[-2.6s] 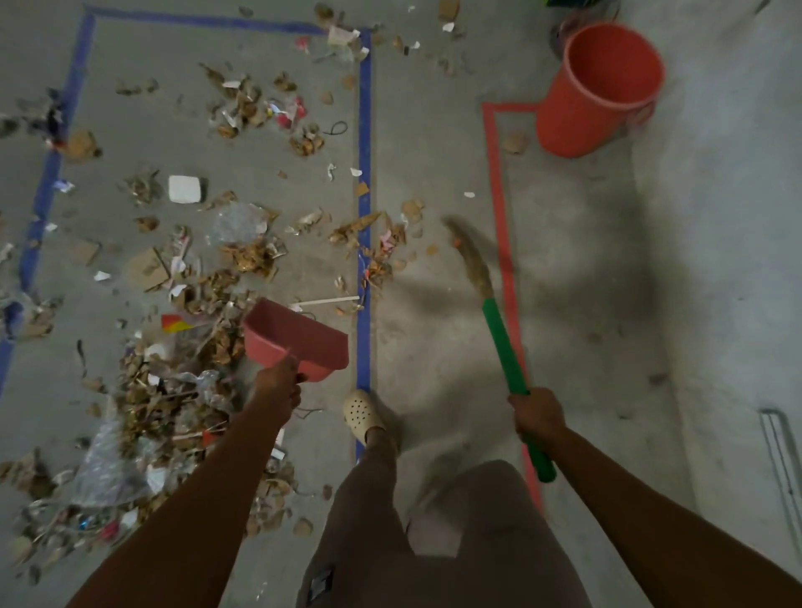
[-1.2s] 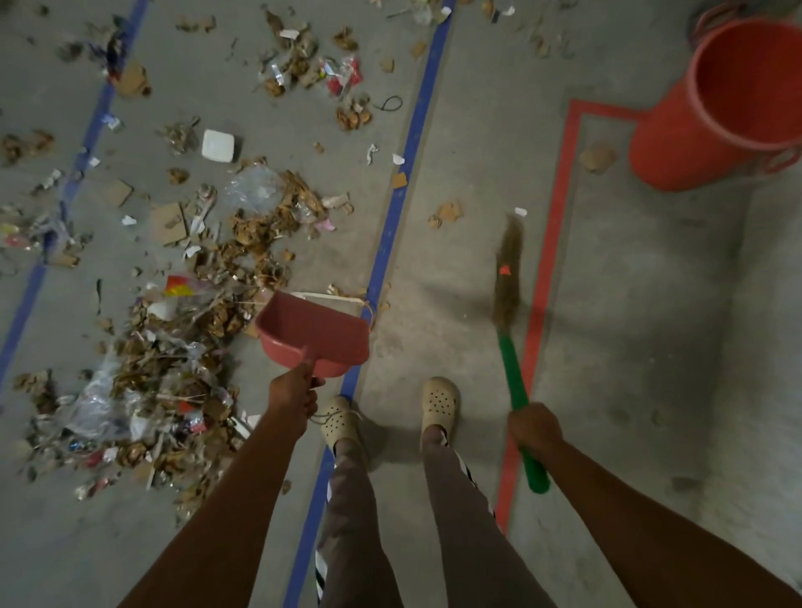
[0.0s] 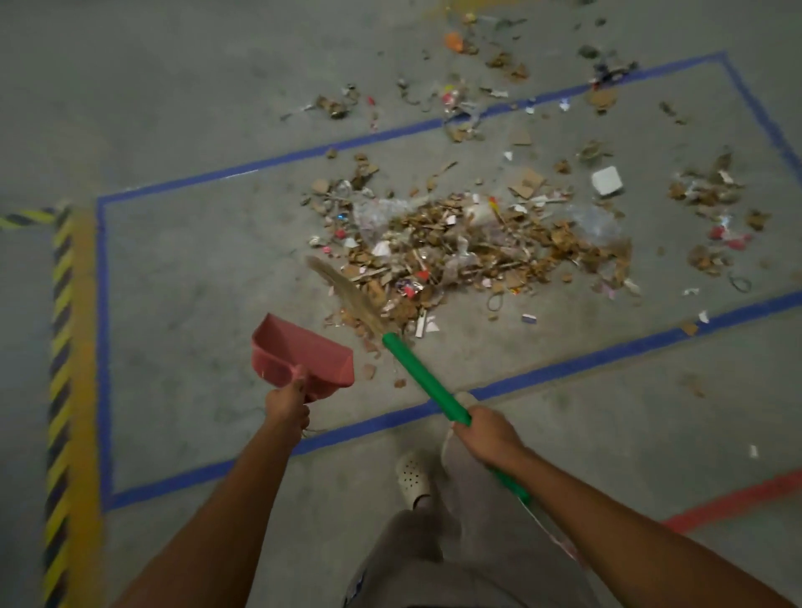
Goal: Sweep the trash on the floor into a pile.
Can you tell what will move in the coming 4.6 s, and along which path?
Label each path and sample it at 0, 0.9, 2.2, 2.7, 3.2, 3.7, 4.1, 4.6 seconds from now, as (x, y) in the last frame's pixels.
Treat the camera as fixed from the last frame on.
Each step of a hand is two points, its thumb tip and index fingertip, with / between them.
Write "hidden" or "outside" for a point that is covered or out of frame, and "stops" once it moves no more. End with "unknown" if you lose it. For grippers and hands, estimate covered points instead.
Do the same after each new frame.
green-handled grass broom: (407, 359) (380, 260) (307, 214) (283, 192) (242, 143) (226, 158) (324, 171) (311, 143)
red plastic dustpan: (302, 357) (219, 288) (149, 168) (169, 155) (130, 110) (148, 101) (201, 89) (201, 62)
pile of cardboard, paper and plastic scraps: (457, 251) (442, 237) (426, 221) (413, 212) (401, 189) (401, 189) (414, 173) (383, 123)
left hand: (305, 370)/(310, 390) (220, 302)/(217, 317) (141, 181)/(140, 193) (158, 169)/(150, 178) (124, 122)/(113, 134) (137, 112)/(130, 121) (185, 100)/(176, 104) (187, 75)/(175, 80)
right hand: (452, 421)/(464, 420) (387, 302)/(390, 322) (293, 246)/(294, 260) (247, 241)/(239, 253) (215, 185)/(213, 201) (224, 186)/(228, 198) (292, 190)/(284, 203) (263, 167)/(260, 185)

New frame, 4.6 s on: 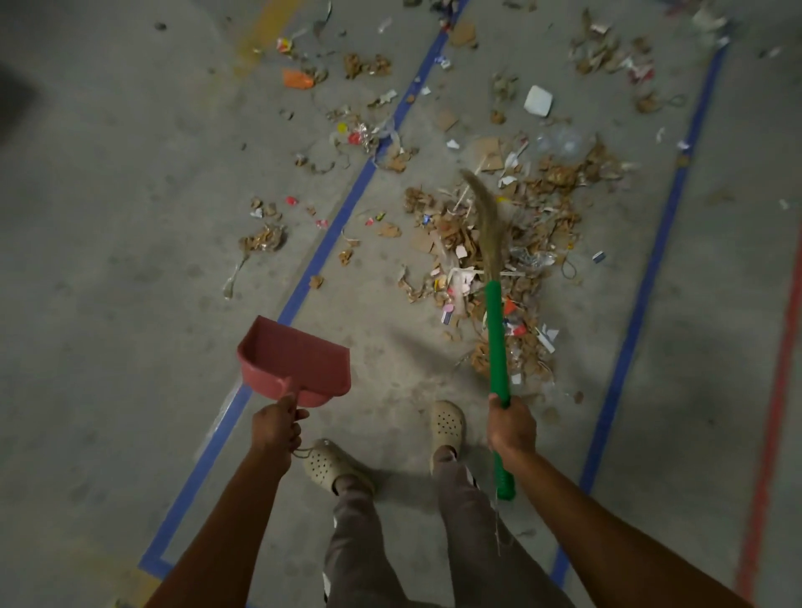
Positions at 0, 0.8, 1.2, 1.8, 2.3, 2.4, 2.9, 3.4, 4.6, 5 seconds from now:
green-handled grass broom: (495, 323) (269, 360) (383, 291) (428, 263) (212, 260) (170, 267) (238, 264) (346, 234) (332, 193) (290, 142)
red plastic dustpan: (293, 362) (148, 380) (184, 316) (211, 252) (76, 275) (48, 279) (80, 269) (131, 225) (171, 165) (150, 125)
pile of cardboard, paper and plastic scraps: (508, 238) (443, 242) (462, 224) (478, 217) (453, 231) (453, 231) (453, 231) (467, 225) (479, 229) (485, 228)
left hand: (295, 390)/(298, 411) (152, 399)/(153, 426) (183, 338)/(176, 360) (203, 278)/(204, 296) (74, 293)/(78, 318) (45, 295)/(49, 320) (71, 285)/(76, 306) (120, 245)/(119, 265) (162, 175)/(157, 200) (139, 132)/(139, 161)
right hand: (494, 394)/(496, 409) (308, 402)/(320, 411) (382, 332)/(385, 347) (406, 314)/(398, 337) (227, 318)/(230, 335) (193, 322)/(198, 336) (244, 305)/(239, 320) (319, 289)/(306, 302) (312, 227)/(308, 240) (264, 188)/(251, 205)

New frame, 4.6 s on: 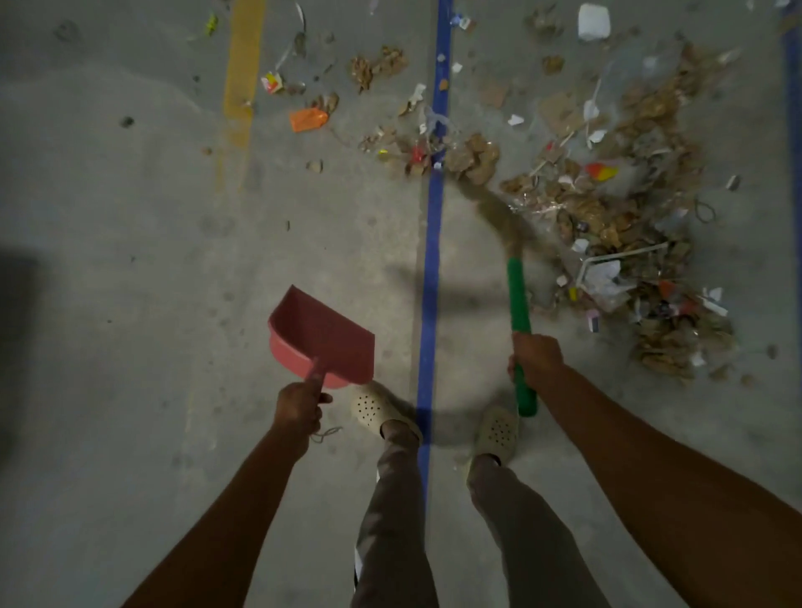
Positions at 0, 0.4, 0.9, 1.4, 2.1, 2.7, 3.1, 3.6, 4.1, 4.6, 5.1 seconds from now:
green-handled grass broom: (516, 283) (501, 266) (318, 235) (302, 212) (536, 143) (408, 157) (498, 145) (288, 62) (118, 91) (287, 62) (437, 33)
red plastic dustpan: (321, 338) (293, 312) (186, 319) (182, 250) (296, 131) (295, 116) (262, 94) (168, 66) (10, 101) (93, 70) outside
pile of cardboard, paper and plastic scraps: (620, 219) (619, 213) (619, 213) (619, 213) (624, 143) (616, 72) (612, 134) (581, 167) (581, 167) (581, 167) (602, 149)
left hand: (322, 360)/(326, 391) (292, 332)/(300, 364) (191, 341)/(202, 370) (184, 267)/(194, 296) (290, 150)/(286, 182) (285, 131)/(278, 163) (246, 118)/(242, 139) (162, 82)/(162, 118) (10, 111)/(27, 144) (90, 81)/(99, 115) outside/(170, 24)
right hand: (513, 336)/(513, 354) (500, 346)/(491, 374) (360, 304)/(365, 336) (339, 245)/(349, 262) (509, 197)/(483, 217) (407, 216)/(398, 231) (460, 196)/(438, 226) (292, 137)/(281, 157) (151, 132)/(175, 157) (279, 107)/(274, 123) (395, 87)/(371, 106)

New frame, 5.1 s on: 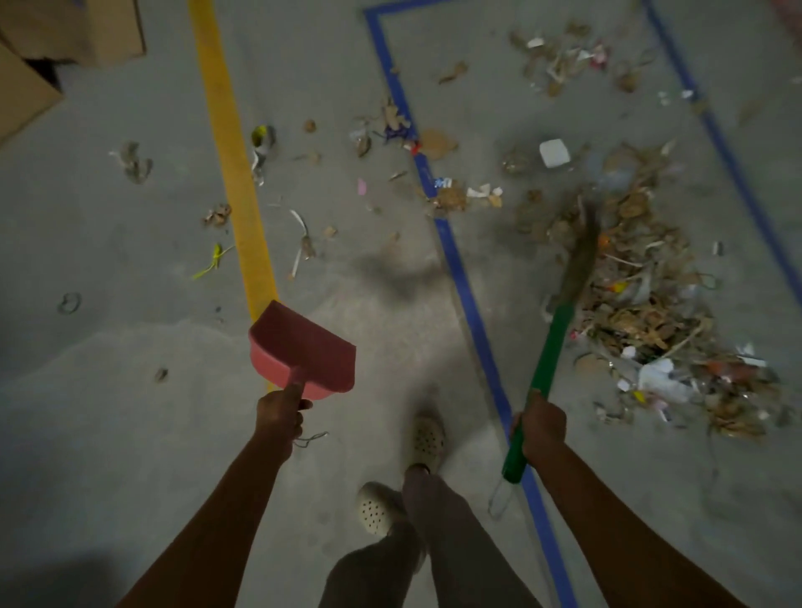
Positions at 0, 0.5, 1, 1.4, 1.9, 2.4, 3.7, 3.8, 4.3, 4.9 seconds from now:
green-handled grass broom: (554, 338) (391, 323) (101, 456) (188, 387) (244, 313) (70, 310) (73, 221) (15, 239) outside (52, 158)
red plastic dustpan: (302, 351) (238, 383) (44, 507) (42, 472) (23, 413) (11, 372) outside outside outside outside
pile of cardboard, paper and plastic scraps: (639, 295) (619, 296) stops
left hand: (303, 372)/(305, 399) (241, 401)/(248, 430) (46, 521)/(70, 543) (43, 488)/(62, 510) (21, 430)/(45, 455) (9, 385)/(32, 411) outside outside outside outside
right hand: (533, 394)/(516, 415) (411, 398)/(409, 421) (153, 489)/(176, 497) (204, 431)/(212, 451) (246, 372)/(238, 398) (119, 343)/(127, 351) (91, 277)/(90, 294) (43, 293)/(46, 307) outside (51, 218)/(44, 244)

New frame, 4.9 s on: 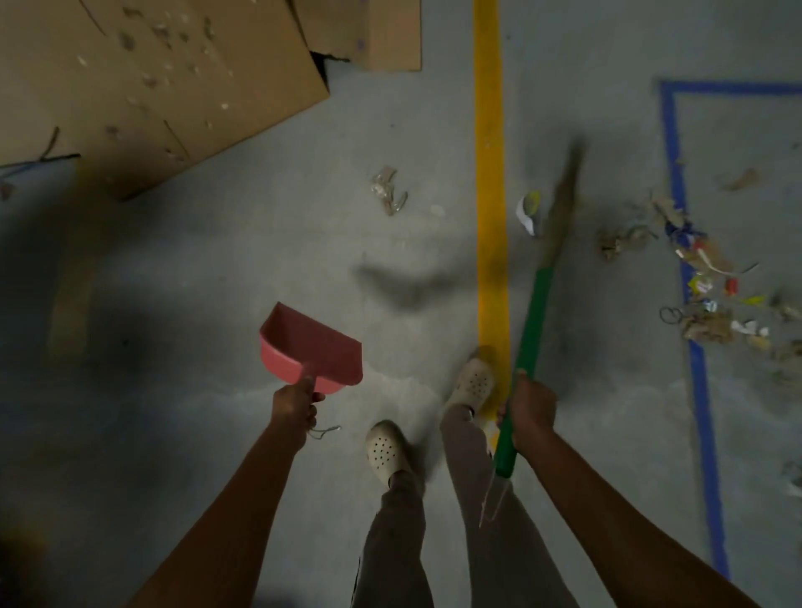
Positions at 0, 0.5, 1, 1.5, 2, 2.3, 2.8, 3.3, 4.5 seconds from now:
green-handled grass broom: (539, 301) (438, 223) (649, 239) (746, 228) (707, 199) (677, 266) outside outside outside
red plastic dustpan: (311, 349) (362, 255) (461, 193) (545, 142) (576, 119) (631, 144) (787, 191) outside outside
left hand: (314, 365)/(318, 390) (365, 271)/(368, 297) (461, 206)/(452, 233) (537, 160)/(526, 177) (567, 133)/(553, 154) (622, 158)/(608, 173) (756, 203)/(766, 208) outside (796, 126)/(801, 131)
right hand: (522, 369)/(505, 394) (457, 264)/(459, 282) (626, 278)/(614, 291) (713, 276)/(692, 287) (682, 256)/(669, 273) (676, 316)/(673, 328) outside outside outside

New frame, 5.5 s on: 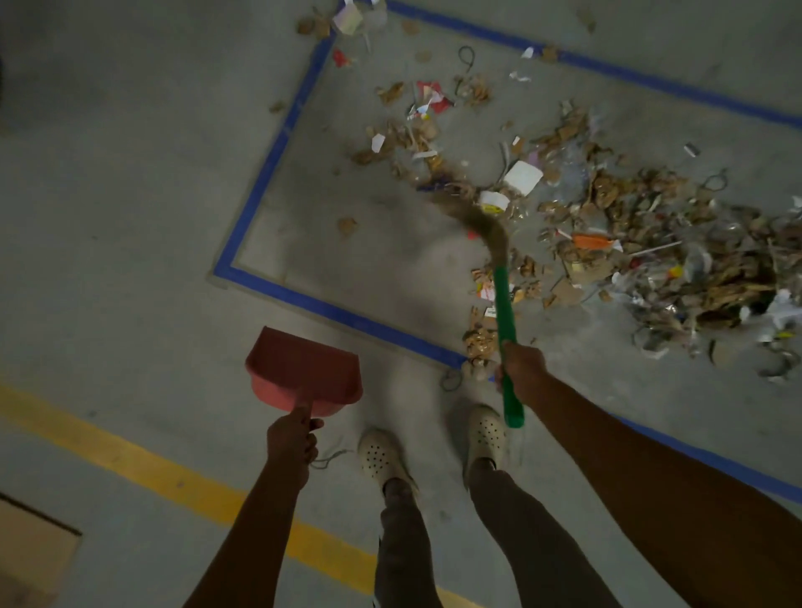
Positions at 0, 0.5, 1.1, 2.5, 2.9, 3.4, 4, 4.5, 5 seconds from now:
green-handled grass broom: (503, 291) (547, 322) (613, 509) (665, 472) (743, 429) (549, 314) (550, 261) (698, 248) (583, 192)
red plastic dustpan: (305, 372) (316, 369) (422, 503) (543, 435) (495, 394) (378, 320) (398, 238) (474, 175) (390, 163)
pile of cardboard, paper and plastic scraps: (658, 251) (691, 257) (691, 257) (691, 257) outside outside (732, 187) outside (762, 124)
left hand: (309, 404)/(315, 418) (315, 405)/(320, 417) (432, 539)/(441, 564) (540, 459)/(546, 484) (492, 421)/(496, 440) (377, 358)/(384, 371) (389, 268)/(391, 274) (454, 203)/(456, 212) (375, 196)/(377, 208)
right hand: (503, 345)/(499, 360) (563, 414)/(554, 437) (684, 600)/outside (733, 553)/(735, 570) (742, 502)/(733, 524) (579, 411)/(576, 437) (554, 310)/(552, 323) (665, 311)/(646, 327) (567, 270)/(555, 289)

